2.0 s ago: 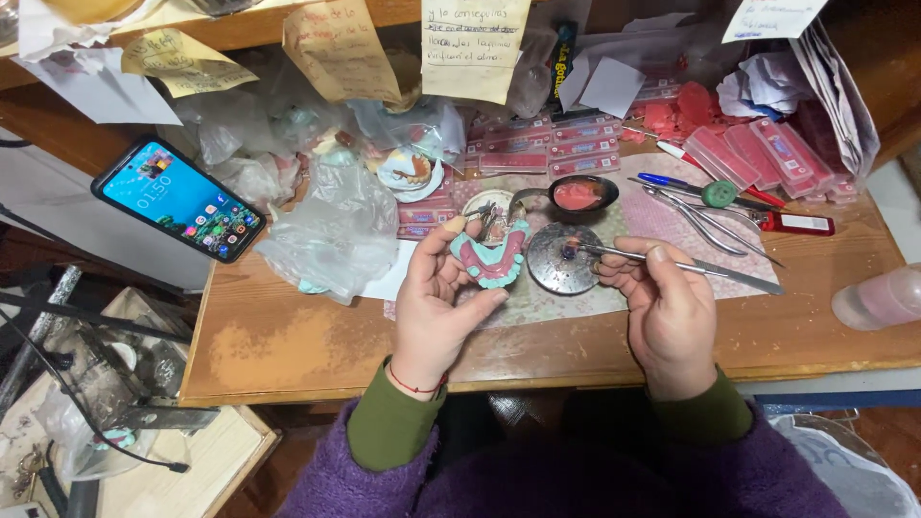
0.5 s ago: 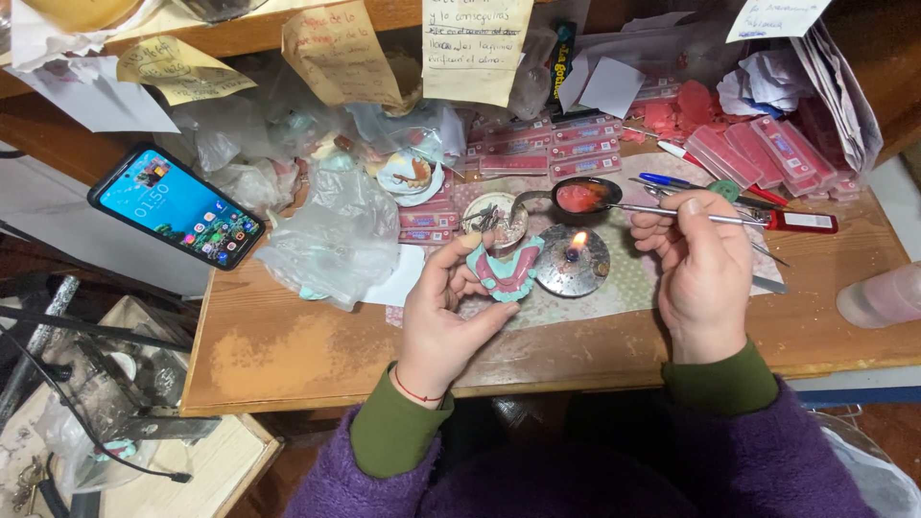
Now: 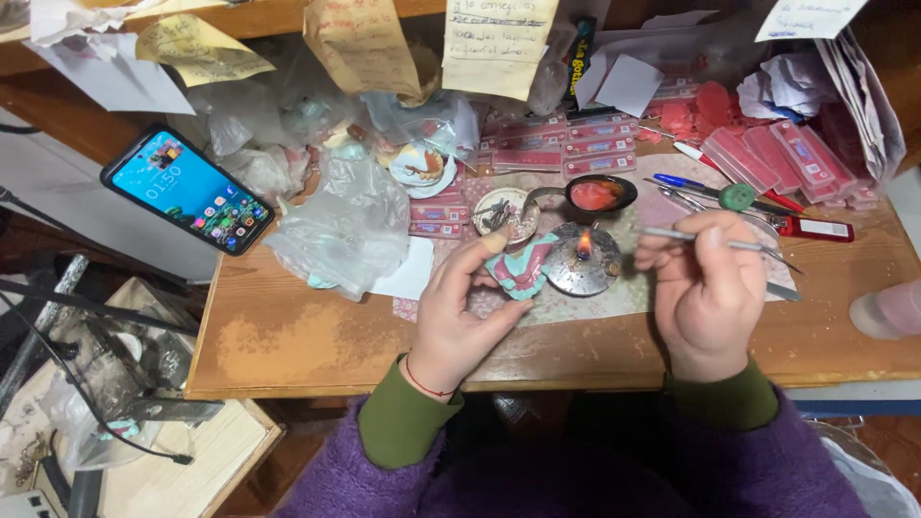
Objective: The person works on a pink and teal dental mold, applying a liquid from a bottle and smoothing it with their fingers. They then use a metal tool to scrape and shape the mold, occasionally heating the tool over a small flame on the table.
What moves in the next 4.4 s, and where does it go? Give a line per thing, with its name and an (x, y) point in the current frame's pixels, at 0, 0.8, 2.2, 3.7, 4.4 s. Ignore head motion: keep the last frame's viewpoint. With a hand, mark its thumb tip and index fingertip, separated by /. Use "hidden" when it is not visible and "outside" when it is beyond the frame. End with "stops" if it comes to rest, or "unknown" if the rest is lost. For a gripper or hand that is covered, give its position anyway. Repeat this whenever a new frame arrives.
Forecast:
slim metal wax spatula: (698, 239) (617, 288) (687, 244) (624, 290) (632, 280)
right hand: (714, 229)/(687, 231) (619, 289)/(602, 281) (698, 235)/(669, 240) (623, 289)/(611, 283) (633, 277)/(619, 273)

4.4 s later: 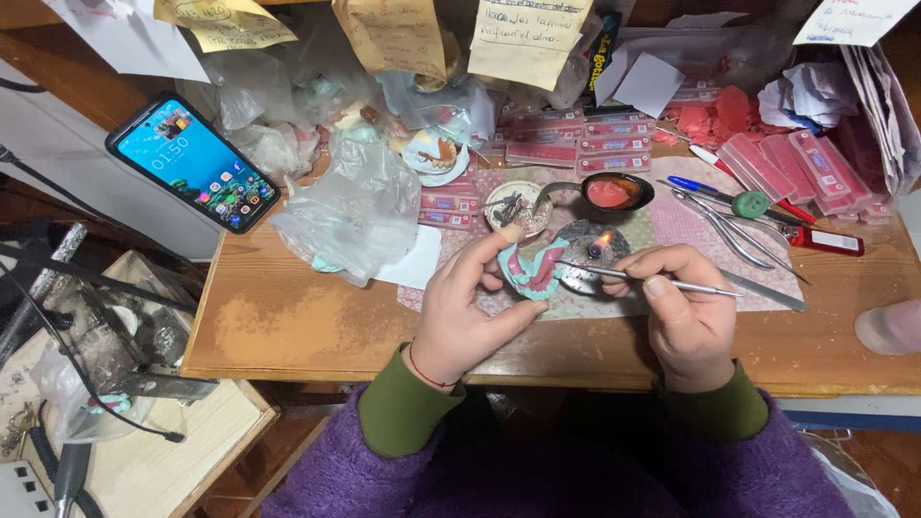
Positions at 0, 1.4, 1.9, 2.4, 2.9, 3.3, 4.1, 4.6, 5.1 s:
slim metal wax spatula: (651, 281) (642, 285) (647, 290) (648, 295) (643, 315) (708, 230) (676, 290) (642, 311) (641, 318)
right hand: (652, 278)/(637, 273) (648, 284)/(629, 278) (650, 293)/(633, 286) (649, 298)/(632, 290) (637, 317)/(620, 306) (719, 221)/(693, 219) (687, 287)/(661, 280) (644, 312)/(625, 305) (637, 319)/(622, 310)

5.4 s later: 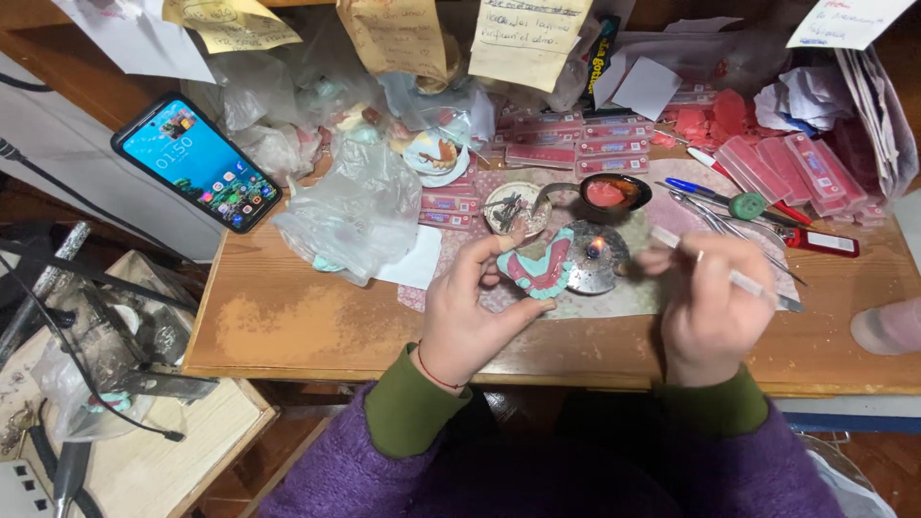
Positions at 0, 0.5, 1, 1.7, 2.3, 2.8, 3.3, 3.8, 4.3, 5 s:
slim metal wax spatula: (708, 263) (707, 231) (658, 318) (627, 330) (612, 338) (714, 239) (682, 297) (619, 332) (617, 340) (708, 253)
right hand: (710, 257)/(684, 250) (720, 215)/(693, 217) (661, 316)/(640, 300) (623, 332)/(613, 315) (598, 338)/(592, 316) (716, 224)/(690, 222) (684, 293)/(663, 280) (610, 337)/(601, 318) (607, 349)/(597, 329) (696, 247)/(687, 230)

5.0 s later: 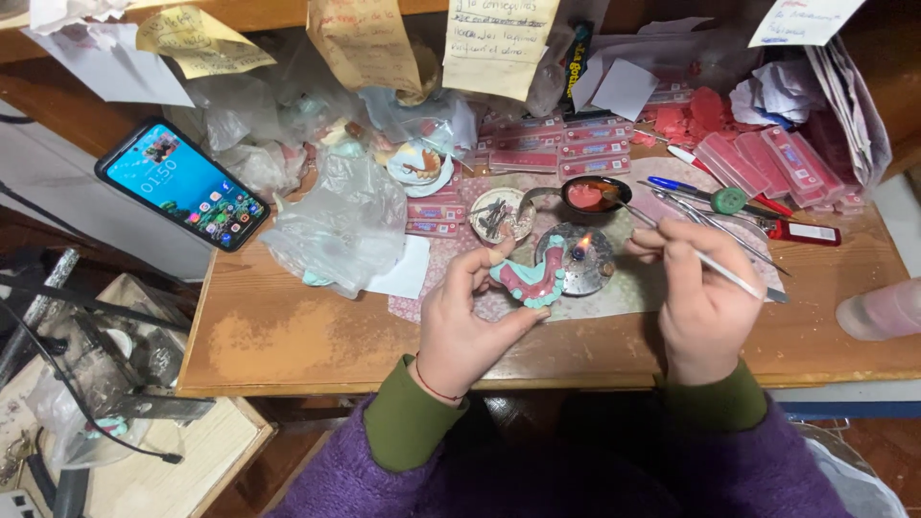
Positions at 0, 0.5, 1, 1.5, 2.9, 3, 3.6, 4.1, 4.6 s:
slim metal wax spatula: (689, 249) (687, 240) (606, 333) (608, 338) (598, 335) (596, 335) (603, 351) (613, 341) (702, 238)
right hand: (678, 244)/(668, 227) (678, 234)/(663, 228) (594, 338)/(586, 317) (594, 339)/(587, 322) (586, 337)/(579, 318) (582, 336)/(576, 318) (593, 347)/(584, 334) (602, 342)/(594, 328) (693, 230)/(677, 224)

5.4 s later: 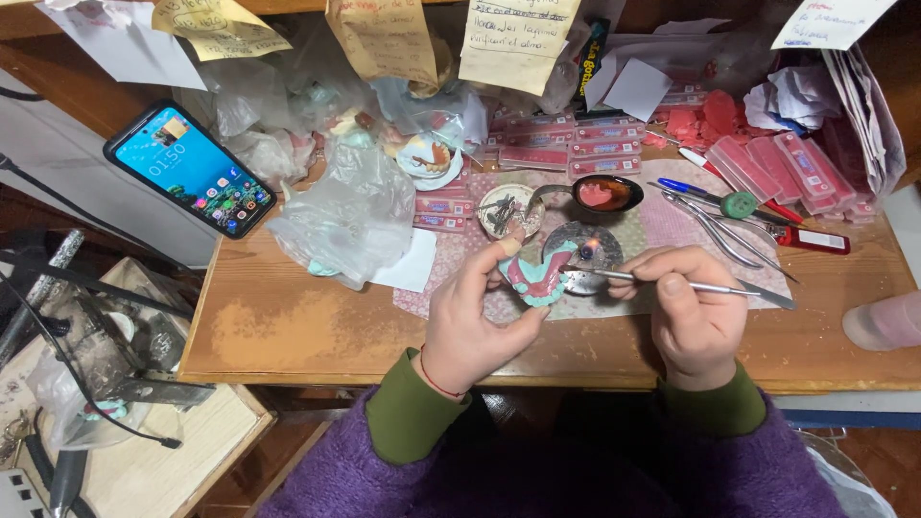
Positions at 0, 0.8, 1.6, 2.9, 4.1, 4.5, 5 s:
pink and teal dental mold: (537, 275) (538, 275) (540, 273) (483, 315) (296, 281) stops
slim metal wax spatula: (662, 282) (660, 287) (649, 304) (737, 271) (680, 283) (691, 293) (691, 293)
left hand: (544, 306)/(510, 243) (542, 309)/(509, 239) (544, 306)/(510, 239) (480, 346)/(432, 288) (322, 312)/(242, 277) (490, 328)/(463, 267) (536, 292)/(553, 228)
right hand: (668, 276)/(647, 273) (668, 284)/(651, 281) (641, 301)/(625, 293) (722, 288)/(717, 257) (678, 296)/(686, 281) (586, 315)/(590, 277) (581, 301)/(592, 283)

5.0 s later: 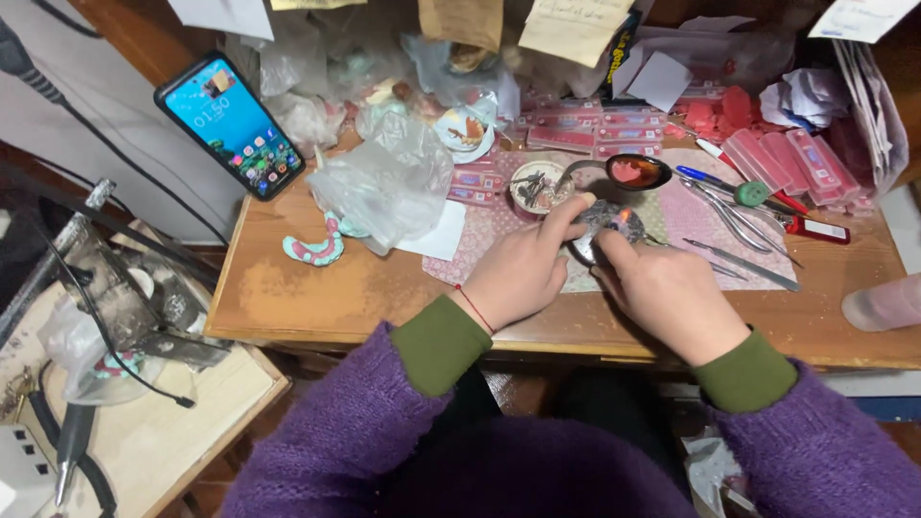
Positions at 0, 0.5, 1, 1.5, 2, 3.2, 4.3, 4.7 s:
left hand: (557, 259)/(578, 195) (550, 257)/(568, 187) (545, 254)/(565, 190) (545, 253)/(564, 190) (543, 256)/(564, 190) (455, 231)/(439, 191) (431, 283)/(424, 218) (472, 296)/(482, 237)
right hand: (599, 269)/(610, 251) (600, 276)/(616, 265) (591, 270)/(601, 256) (582, 274)/(606, 257) (593, 270)/(617, 269) (669, 212)/(680, 227) (497, 366)/(530, 284) (824, 423)/(846, 460)

